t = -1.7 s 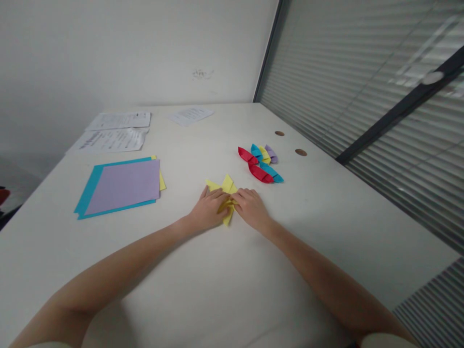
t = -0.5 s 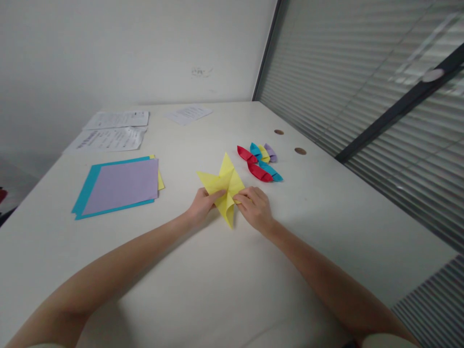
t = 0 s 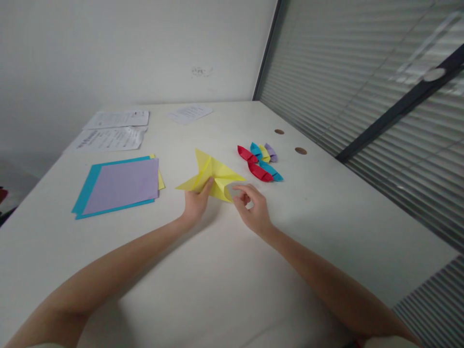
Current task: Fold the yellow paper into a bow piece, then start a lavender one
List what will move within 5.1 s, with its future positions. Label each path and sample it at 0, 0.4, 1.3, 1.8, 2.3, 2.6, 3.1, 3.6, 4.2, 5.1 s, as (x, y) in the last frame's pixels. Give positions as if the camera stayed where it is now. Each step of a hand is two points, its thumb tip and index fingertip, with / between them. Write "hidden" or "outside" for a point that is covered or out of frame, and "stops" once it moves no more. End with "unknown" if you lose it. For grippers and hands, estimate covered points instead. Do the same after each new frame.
yellow folded paper: (213, 179) (219, 180) (228, 190) (216, 178) (220, 178) (225, 182) (224, 182) (223, 181) (220, 181) (227, 188)
left hand: (214, 178)/(210, 173) (219, 181)/(217, 174) (233, 195)/(230, 186) (225, 186)/(220, 173) (222, 181)/(220, 175) (226, 187)/(225, 182) (225, 185)/(224, 181) (224, 185)/(222, 180) (224, 184)/(219, 173) (231, 195)/(230, 186)
right hand: (234, 196)/(232, 191) (223, 214)/(229, 207) (232, 199)/(232, 198) (242, 186)/(244, 192) (227, 198)/(228, 193) (234, 189)/(232, 193) (230, 192)/(231, 196) (227, 201)/(228, 200) (241, 189)/(243, 186) (233, 197)/(233, 193)

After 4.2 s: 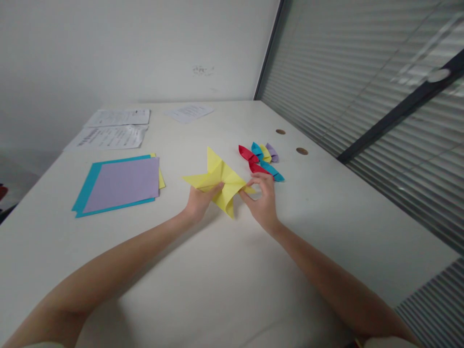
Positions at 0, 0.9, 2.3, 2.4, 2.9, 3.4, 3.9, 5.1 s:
yellow folded paper: (221, 181) (227, 188) (229, 191) (229, 192) (229, 193) (232, 195) (230, 196) (229, 198)
left hand: (225, 183)/(219, 172) (232, 195)/(231, 186) (233, 197)/(231, 189) (234, 197)/(232, 189) (233, 202)/(233, 192) (230, 197)/(218, 173) (222, 204)/(227, 203) (223, 210)/(228, 208)
right hand: (241, 189)/(244, 186) (234, 197)/(233, 193) (232, 198)/(229, 194) (231, 197)/(229, 194) (231, 196)/(230, 196) (231, 197)/(232, 194) (232, 205)/(232, 197) (236, 210)/(231, 208)

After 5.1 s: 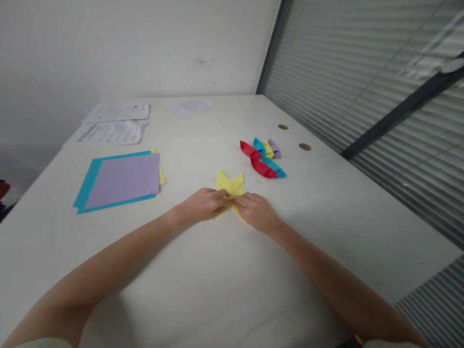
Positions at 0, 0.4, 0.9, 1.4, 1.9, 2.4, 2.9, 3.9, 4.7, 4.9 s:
left hand: (225, 207)/(230, 204) (223, 208)/(229, 205) (219, 207)/(228, 207) (221, 208)/(227, 208) (222, 206)/(225, 204) (219, 205)/(223, 208) (219, 204)/(230, 193) (222, 204)/(231, 204) (219, 206)/(229, 204) (220, 206)/(227, 202)
right hand: (238, 206)/(233, 205) (237, 207)/(232, 205) (238, 208)/(234, 206) (238, 208)/(233, 205) (234, 214)/(232, 207) (232, 218)/(233, 207) (232, 218)/(232, 207) (232, 217)/(231, 206) (230, 220)/(230, 205) (229, 226)/(231, 206)

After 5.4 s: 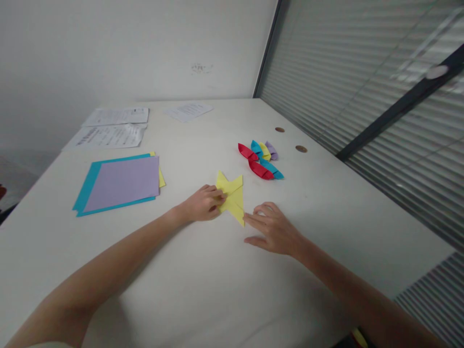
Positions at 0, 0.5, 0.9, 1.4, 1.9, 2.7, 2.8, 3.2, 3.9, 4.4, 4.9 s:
yellow folded paper: (231, 197) (229, 197) (229, 196) (227, 192) (228, 195) (238, 189) (235, 191) (229, 190) stops
left hand: (218, 207)/(224, 206) (215, 208)/(226, 206) (217, 206)/(227, 206) (213, 208)/(230, 198) (222, 203)/(226, 202) (225, 213)/(232, 205) (228, 214)/(233, 201) (226, 207)/(227, 197) (223, 203)/(225, 190) (217, 199)/(222, 194) (214, 198)/(218, 197)
right hand: (243, 238)/(244, 221) (234, 230)/(232, 214) (235, 219)/(234, 213) (236, 200)/(237, 202) (234, 204)/(231, 200) (243, 179)/(240, 186) (240, 183)/(241, 189) (234, 200)/(233, 190) (244, 194)/(235, 191) (242, 195)/(235, 194) (239, 200)/(230, 198)

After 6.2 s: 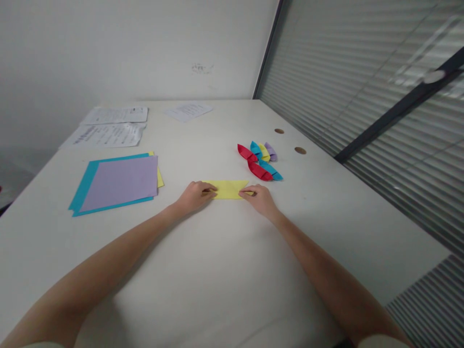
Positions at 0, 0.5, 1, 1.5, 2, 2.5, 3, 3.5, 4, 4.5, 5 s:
left hand: (217, 193)/(218, 191) (215, 193)/(216, 194) (216, 196)/(216, 193) (215, 196)/(213, 196) (215, 192)/(216, 192) (216, 191)/(215, 194) (215, 190)/(213, 195) (216, 196)/(214, 199) (216, 194)/(216, 197) (219, 205)/(225, 199) (224, 209)/(225, 198)

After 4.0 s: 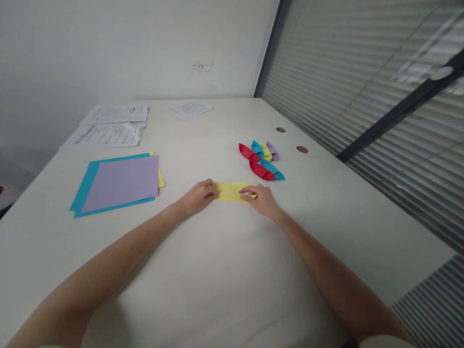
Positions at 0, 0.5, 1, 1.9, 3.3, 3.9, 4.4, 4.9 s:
left hand: (218, 195)/(218, 198) (221, 206)/(227, 199) (226, 210)/(227, 198) (219, 199)/(218, 199) (218, 191)/(220, 194) (217, 191)/(219, 194) (216, 190)/(219, 193) (221, 200)/(220, 201)
right hand: (241, 196)/(238, 193) (243, 194)/(240, 191) (244, 192)/(240, 191) (240, 204)/(244, 203) (240, 190)/(239, 193) stops

